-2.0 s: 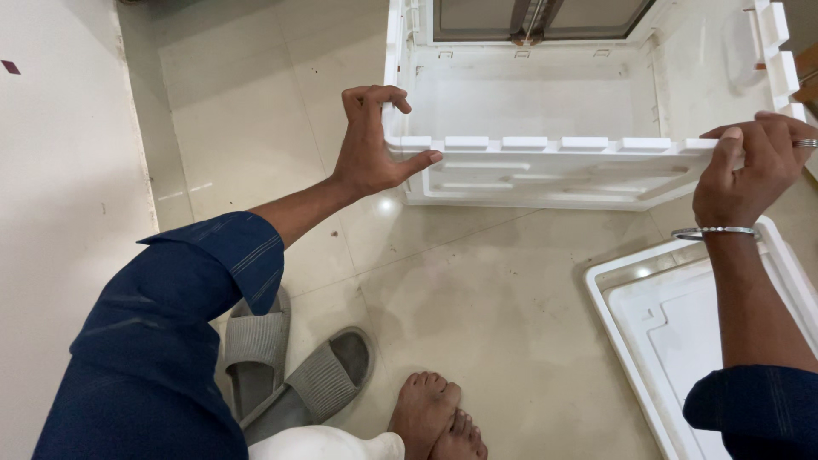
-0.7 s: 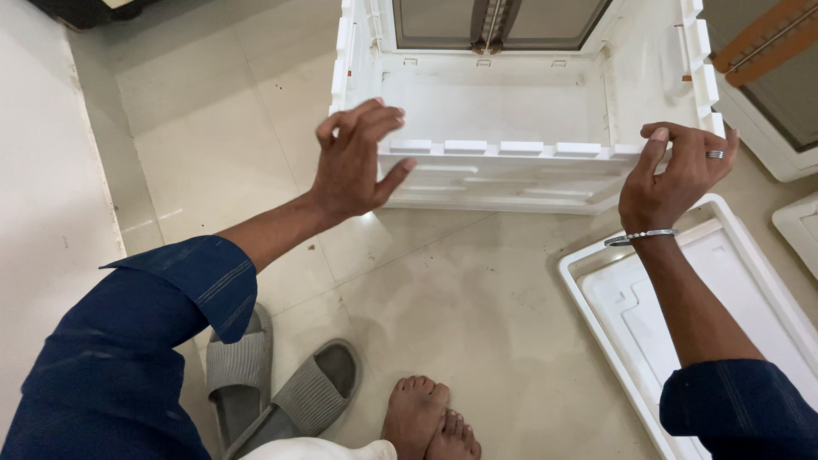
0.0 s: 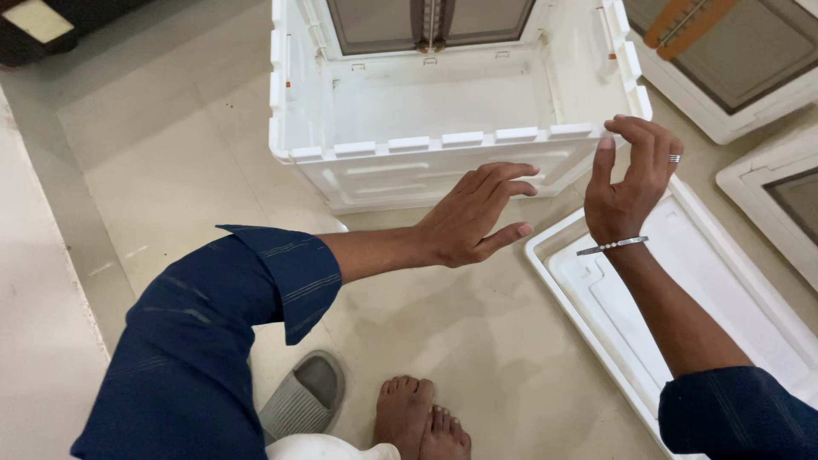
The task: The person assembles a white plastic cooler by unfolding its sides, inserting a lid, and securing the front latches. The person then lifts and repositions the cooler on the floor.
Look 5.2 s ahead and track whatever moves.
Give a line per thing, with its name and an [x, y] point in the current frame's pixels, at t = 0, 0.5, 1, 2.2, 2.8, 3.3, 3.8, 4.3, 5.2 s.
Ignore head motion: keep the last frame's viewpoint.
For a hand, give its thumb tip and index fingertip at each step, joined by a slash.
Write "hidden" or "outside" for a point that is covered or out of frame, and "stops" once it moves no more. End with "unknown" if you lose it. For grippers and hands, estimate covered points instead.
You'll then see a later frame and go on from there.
white rectangular plastic rim frame: [688, 319] [688, 319] [688, 319] [688, 319] [685, 299] [701, 304] [717, 291] [698, 227] [562, 52]
left hand: [527, 230]/[530, 193] [612, 180]/[626, 142] [676, 175]/[692, 159] [644, 196]/[638, 184] [621, 214]/[623, 187] [640, 202]/[652, 180] [663, 193]/[661, 170] [637, 148]/[633, 118] outside
right hand: [608, 141]/[611, 127] [712, 187]/[709, 166] outside [799, 395]/outside [763, 412]/[801, 420] [796, 417]/[807, 440] outside/[793, 413] outside/[754, 333] [758, 69]/[752, 80]

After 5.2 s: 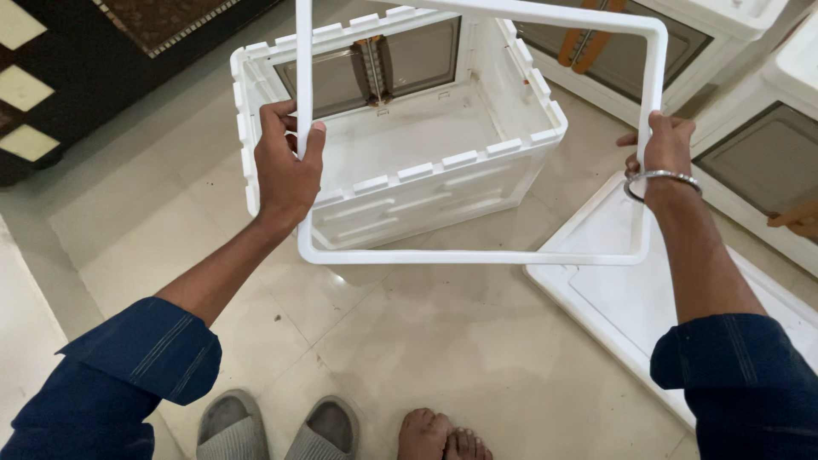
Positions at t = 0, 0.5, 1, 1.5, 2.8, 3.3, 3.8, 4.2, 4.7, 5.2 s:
white rectangular plastic rim frame: [476, 134] [398, 80] [379, 89] [388, 89] stops
left hand: [321, 124]/[301, 108] [231, 133]/[213, 117] [224, 127]/[214, 117] [234, 122]/[224, 115] [234, 127]/[227, 117] [234, 129]/[228, 122] [234, 128]/[229, 120] [234, 126]/[209, 97] [228, 127]/[219, 101] [227, 129]/[213, 103]
right hand: [658, 116]/[658, 124] [545, 52]/[547, 31] [522, 91]/[534, 36] [540, 86]/[541, 45] [534, 92]/[534, 56] [536, 90]/[534, 57] [537, 87]/[531, 54] [538, 86]/[533, 52] [537, 73]/[536, 32] [532, 72]/[544, 50]

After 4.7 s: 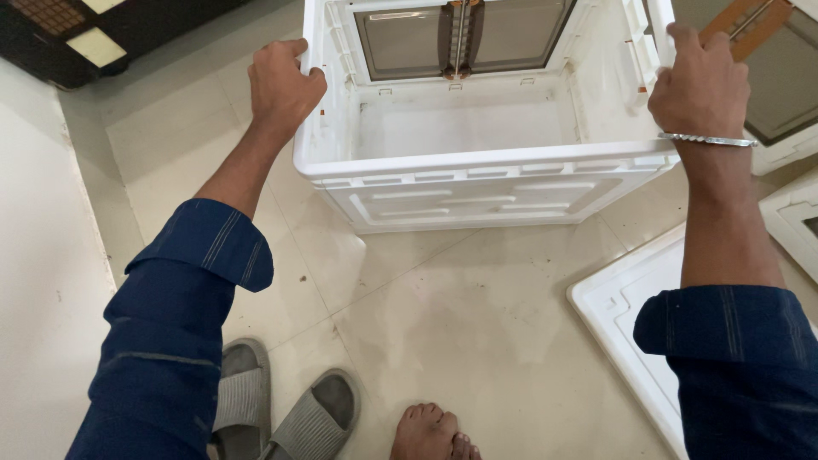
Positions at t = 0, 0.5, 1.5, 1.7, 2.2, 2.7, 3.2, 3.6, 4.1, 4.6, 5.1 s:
white rectangular plastic rim frame: [487, 61] [493, 64] [492, 66] [492, 65] [487, 68] [484, 70] [480, 73] [477, 75] [478, 75] [462, 72] [462, 72]
left hand: [309, 76]/[303, 45] [306, 78]/[296, 46] [314, 81]/[301, 49] [314, 81]/[301, 52] [315, 81]/[302, 51] [315, 81]/[302, 51] [318, 82]/[304, 44] [317, 89]/[303, 46] [325, 79]/[307, 45] [451, 103]/[454, 79] [608, 102]/[609, 67]
right hand: [666, 78]/[681, 29] [660, 75]/[684, 53] [656, 95]/[676, 80] [649, 89]/[687, 64] [646, 90]/[672, 74] [651, 83]/[676, 60] [646, 96]/[668, 56] [644, 99]/[663, 55] [645, 90]/[671, 61] [728, 109]/[696, 120] outside/[816, 160]

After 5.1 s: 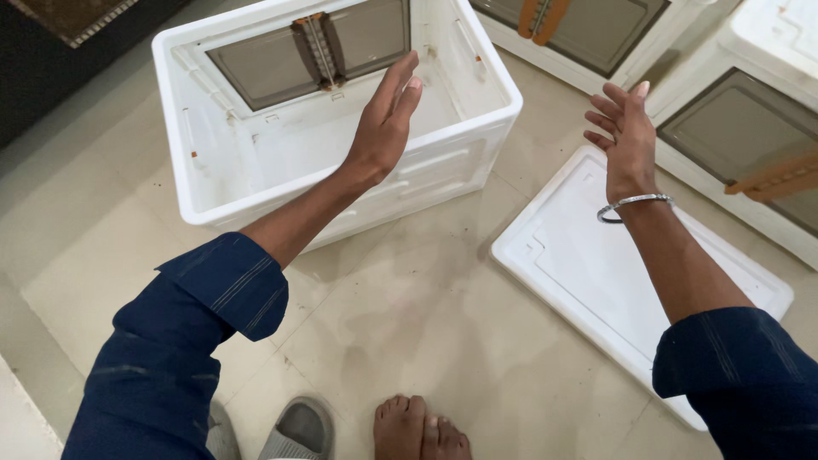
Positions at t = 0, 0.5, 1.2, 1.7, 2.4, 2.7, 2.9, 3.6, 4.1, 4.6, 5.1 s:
white plastic lid: [636, 279] [636, 279] [636, 279] [636, 279] [630, 272] [634, 279] [634, 285] [623, 276] [622, 264] [627, 256] [598, 221]
left hand: [415, 84]/[414, 54] [584, 125]/[592, 97] [656, 150]/[667, 135] [627, 156]/[625, 154] [575, 187]/[569, 187] [587, 201]/[574, 188] [589, 211]/[573, 189] [572, 213]/[557, 181] [588, 180]/[569, 182] [601, 174]/[579, 171] [572, 134]/[551, 132]
right hand: [646, 88]/[605, 88] [791, 157]/[735, 141] outside outside [762, 347]/[779, 352] [761, 357]/[783, 360] [762, 363]/[780, 366] [751, 352]/[766, 355] [736, 351]/[751, 356] [729, 348]/[741, 353] [713, 310]/[714, 315]

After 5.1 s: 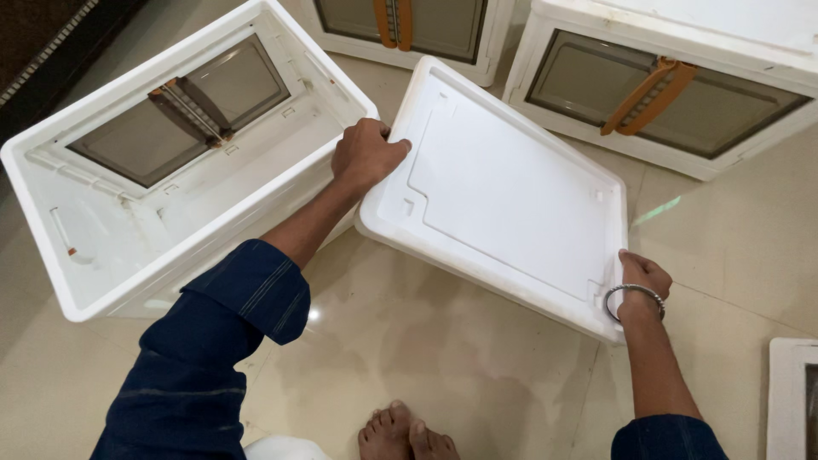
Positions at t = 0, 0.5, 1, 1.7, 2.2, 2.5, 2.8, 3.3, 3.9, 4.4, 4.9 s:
white plastic lid: [504, 198] [444, 150] [287, 128] [171, 135] [141, 152] [140, 154] [143, 156] [145, 158] [151, 158] [158, 160] [163, 157]
left hand: [407, 149]/[392, 150] [295, 123]/[288, 122] [90, 169]/[92, 168] outside outside outside outside outside outside outside outside
right hand: [621, 258]/[625, 262] [577, 186]/[590, 188] [431, 97]/[455, 94] [291, 46]/[322, 51] [257, 68]/[268, 59] [255, 76]/[254, 55] [255, 78]/[257, 56] [259, 84]/[258, 57] [259, 82]/[258, 59] [260, 82]/[256, 60] [261, 78]/[256, 53]

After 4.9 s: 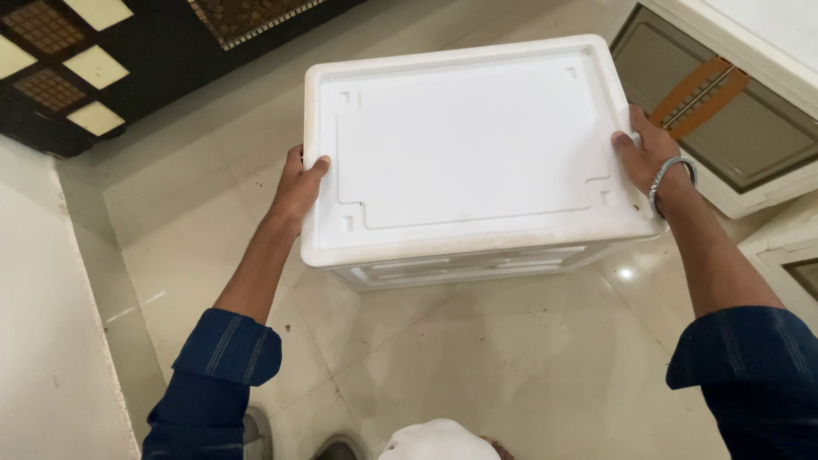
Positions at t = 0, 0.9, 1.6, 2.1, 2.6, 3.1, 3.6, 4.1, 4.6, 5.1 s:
left hand: [326, 158]/[313, 146] [335, 110]/[304, 85] [333, 108]/[304, 83] [327, 108]/[304, 85] [330, 108]/[305, 81] [350, 101]/[309, 54] [479, 141]/[482, 58] [478, 148]/[464, 53] [478, 147]/[488, 59] [585, 238]/[582, 216]
right hand: [618, 135]/[623, 109] [623, 128]/[625, 95] [610, 116]/[616, 91] [614, 103]/[619, 88] [612, 108]/[618, 86] [608, 112]/[616, 91] [604, 112]/[615, 91] [604, 116]/[613, 93] [604, 117]/[613, 90] [614, 115]/[620, 92]

